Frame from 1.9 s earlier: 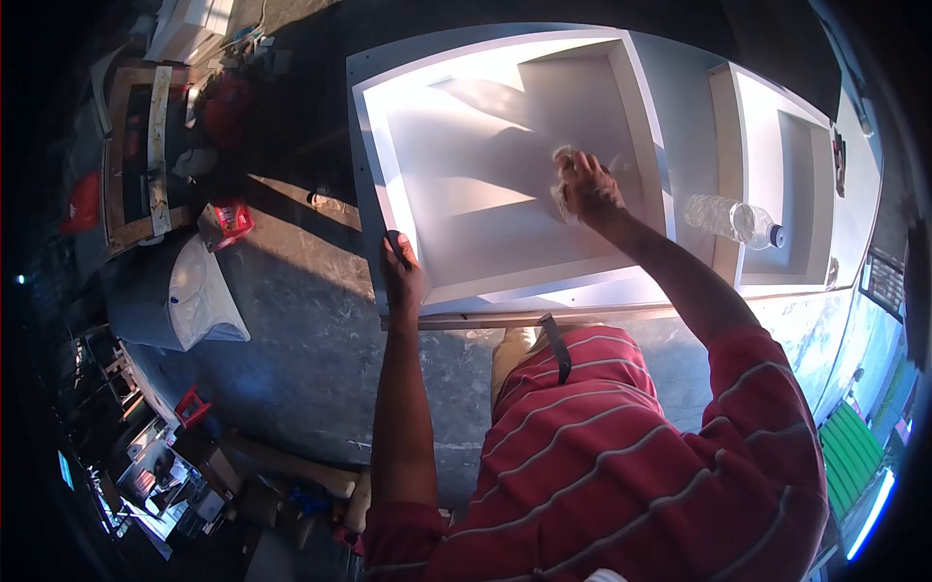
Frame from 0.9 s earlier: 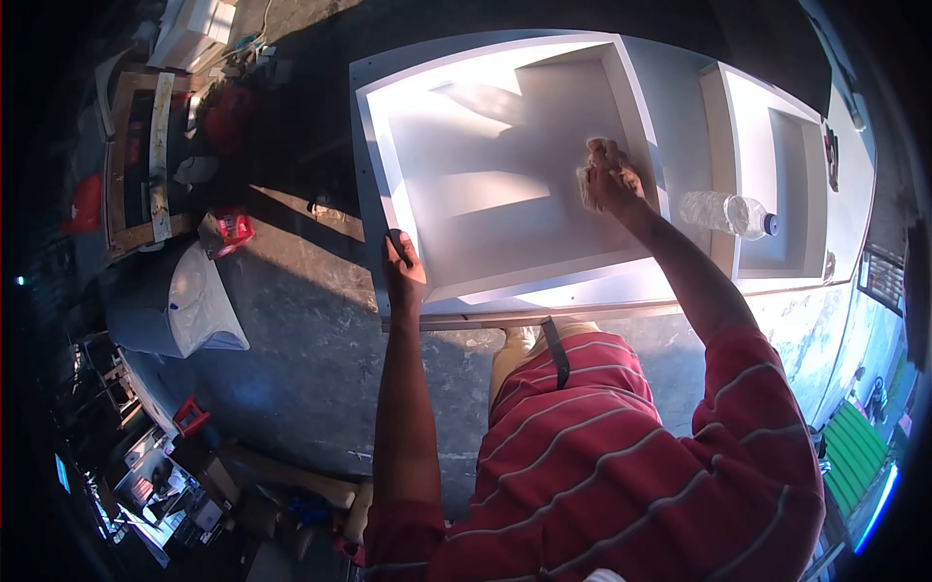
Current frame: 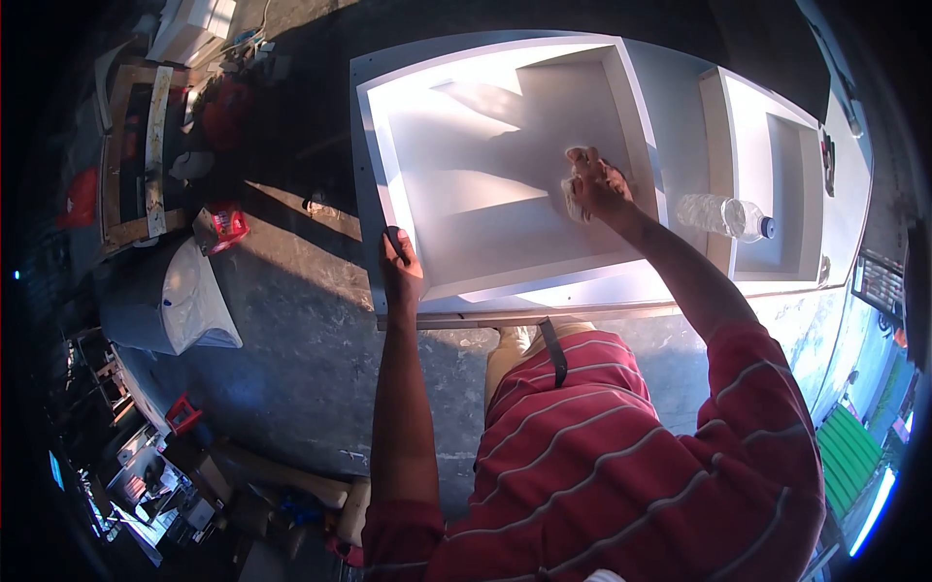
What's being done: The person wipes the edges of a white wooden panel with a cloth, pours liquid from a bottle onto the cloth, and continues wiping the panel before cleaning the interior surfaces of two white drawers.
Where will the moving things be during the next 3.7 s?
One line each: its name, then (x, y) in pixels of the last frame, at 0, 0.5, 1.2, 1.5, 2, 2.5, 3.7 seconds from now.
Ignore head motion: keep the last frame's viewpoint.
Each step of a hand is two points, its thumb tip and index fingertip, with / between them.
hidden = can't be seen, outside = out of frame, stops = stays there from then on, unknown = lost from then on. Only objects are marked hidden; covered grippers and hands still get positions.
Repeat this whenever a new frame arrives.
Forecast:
white wiping cloth: (575, 183) (577, 186) (578, 174) (571, 169) (565, 169) (567, 172) (471, 153)
right hand: (582, 174)/(572, 152) (578, 175)/(572, 153) (578, 167)/(572, 142) (572, 163)/(565, 140) (569, 159)/(564, 136) (568, 166)/(562, 142) (480, 163)/(464, 144)

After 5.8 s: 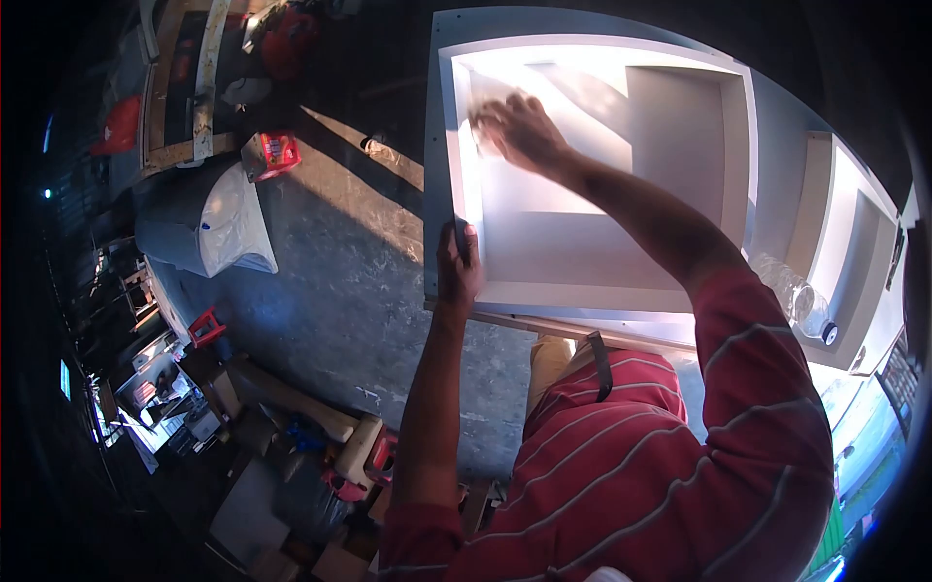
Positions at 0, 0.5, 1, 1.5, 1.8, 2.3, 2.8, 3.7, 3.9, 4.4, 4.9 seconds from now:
white wiping cloth: (488, 128) (491, 268) (492, 87) (699, 116) (523, 126) (472, 53) (689, 82) (501, 81) (496, 113) (501, 157) (547, 233)
left hand: (470, 222)/(468, 225) (470, 222)/(465, 224) (470, 219)/(465, 217) (474, 218)/(465, 211) (474, 218)/(469, 215) (476, 218)/(472, 214) (477, 217)/(466, 211) (475, 214)/(464, 208) stops
right hand: (495, 130)/(487, 120) (495, 267)/(496, 265) (498, 91)/(485, 73) (695, 91)/(708, 87) (533, 117)/(537, 105) (460, 50)/(465, 45) (682, 68)/(687, 62) (490, 81)/(493, 74) (493, 116)/(491, 105) (502, 173)/(495, 159) (501, 278)/(501, 273)

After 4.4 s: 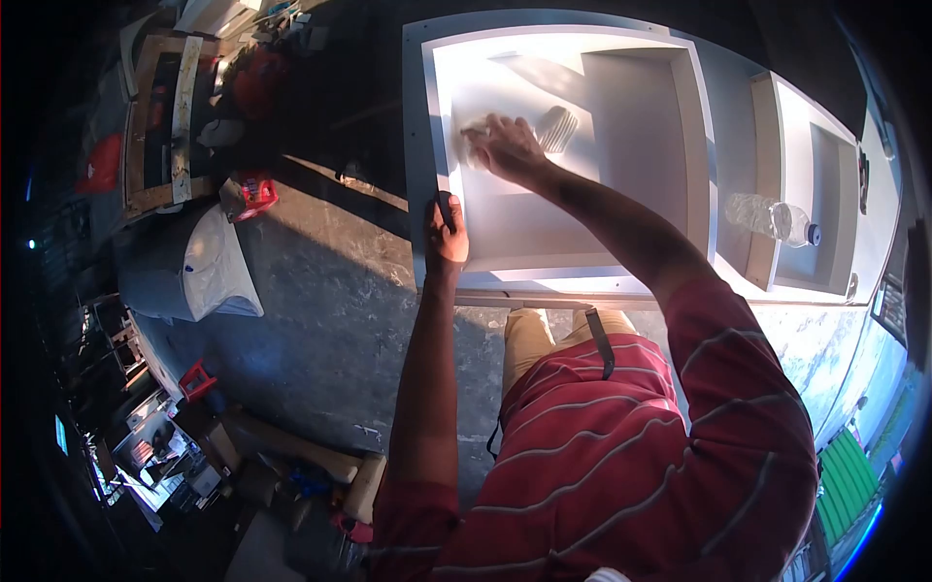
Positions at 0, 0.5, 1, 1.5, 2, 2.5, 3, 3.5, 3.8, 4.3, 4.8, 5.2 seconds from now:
white wiping cloth: (475, 141) (526, 207) (638, 240) (498, 245) (513, 218) (515, 169) (594, 156) (658, 99) (655, 121) (466, 89) (603, 75) (558, 85)
right hand: (477, 154)/(469, 144) (489, 257)/(488, 254) (637, 250)/(636, 253) (511, 254)/(497, 250) (534, 221)/(515, 213) (529, 177)/(512, 174) (599, 183)/(577, 168) (659, 94)/(662, 85) (653, 91)/(654, 88) (457, 85)/(462, 79) (592, 79)/(592, 70) (554, 86)/(551, 70)

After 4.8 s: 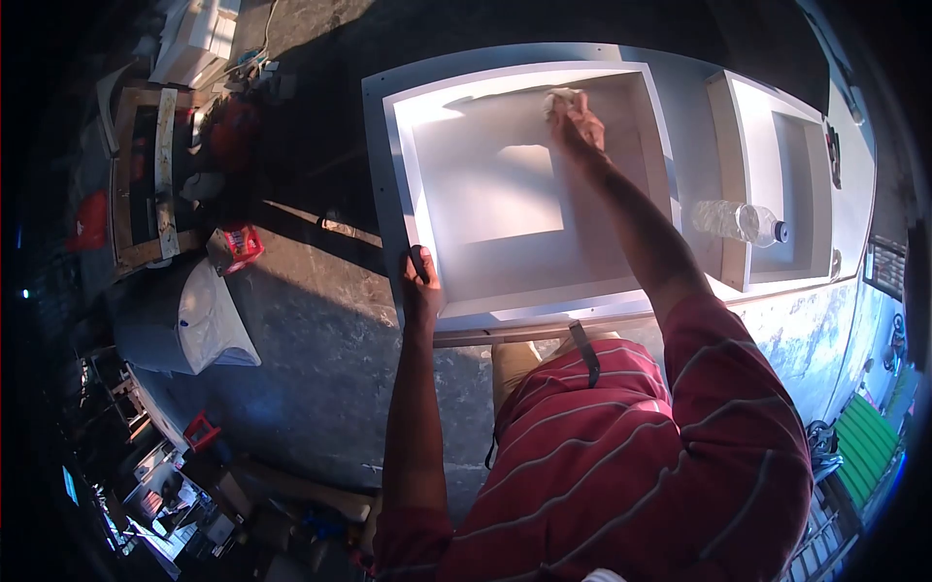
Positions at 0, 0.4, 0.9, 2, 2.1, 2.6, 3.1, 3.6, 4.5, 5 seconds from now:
white wiping cloth: (558, 106) (515, 123) (423, 125) (581, 68) (633, 71) (648, 213) (720, 282) (636, 207) (572, 281) (601, 279)
left hand: (426, 245)/(427, 252) (425, 245)/(427, 252) (426, 245)/(428, 252) (425, 245)/(428, 251) (426, 244)/(426, 251) (419, 244)/(417, 248) (415, 243)/(412, 246) (417, 244)/(412, 247) (421, 239)/(407, 235) (425, 236)/(408, 230)
right hand: (547, 112)/(547, 103) (511, 125)/(507, 109) (425, 131)/(423, 127) (588, 67)/(595, 62) (633, 64)/(639, 62) (662, 237)/(663, 229) (736, 270)/(745, 262) (647, 149)/(663, 118) (550, 309)/(558, 286) (623, 291)/(632, 279)

